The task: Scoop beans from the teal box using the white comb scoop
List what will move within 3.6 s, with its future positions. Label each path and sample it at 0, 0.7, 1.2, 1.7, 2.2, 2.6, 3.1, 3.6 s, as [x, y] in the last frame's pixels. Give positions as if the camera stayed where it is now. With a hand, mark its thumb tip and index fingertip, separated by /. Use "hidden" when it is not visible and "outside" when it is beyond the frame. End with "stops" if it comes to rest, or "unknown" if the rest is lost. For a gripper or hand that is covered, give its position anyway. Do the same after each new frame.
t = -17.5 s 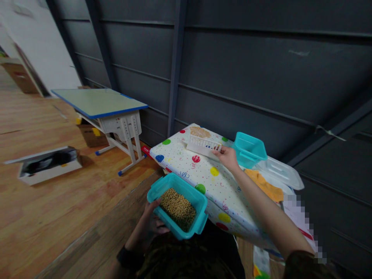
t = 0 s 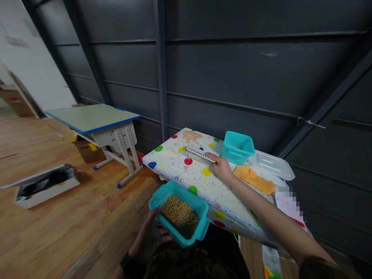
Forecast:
white comb scoop: [199, 156] [201, 163] [203, 173] [198, 188] [198, 199] [202, 167] [199, 176] [197, 193]
right hand: [214, 166]/[201, 157] [217, 173]/[204, 162] [221, 185]/[206, 172] [222, 204]/[201, 189] [226, 215]/[201, 197] [220, 180]/[205, 166] [221, 191]/[202, 177] [224, 211]/[200, 193]

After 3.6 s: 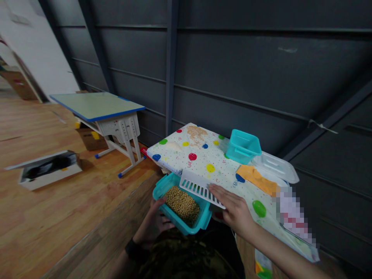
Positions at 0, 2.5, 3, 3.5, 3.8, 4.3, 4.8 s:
white comb scoop: [201, 188] [204, 159] [203, 158] [203, 165] [205, 160] [205, 169] [209, 177]
right hand: [226, 207]/[204, 189] [219, 168]/[207, 159] [216, 168]/[205, 158] [220, 176]/[206, 164] [220, 172]/[208, 162] [224, 183]/[208, 170] [228, 191]/[214, 178]

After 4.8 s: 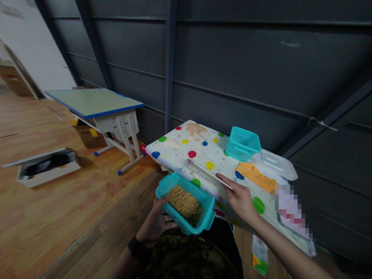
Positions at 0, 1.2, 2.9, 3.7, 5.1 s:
white comb scoop: [208, 174] [204, 157] [207, 150] [211, 166] [184, 148]
right hand: [227, 188]/[214, 176] [213, 162]/[214, 160] [213, 155]/[213, 155] [221, 172]/[218, 171] [191, 158]/[185, 150]

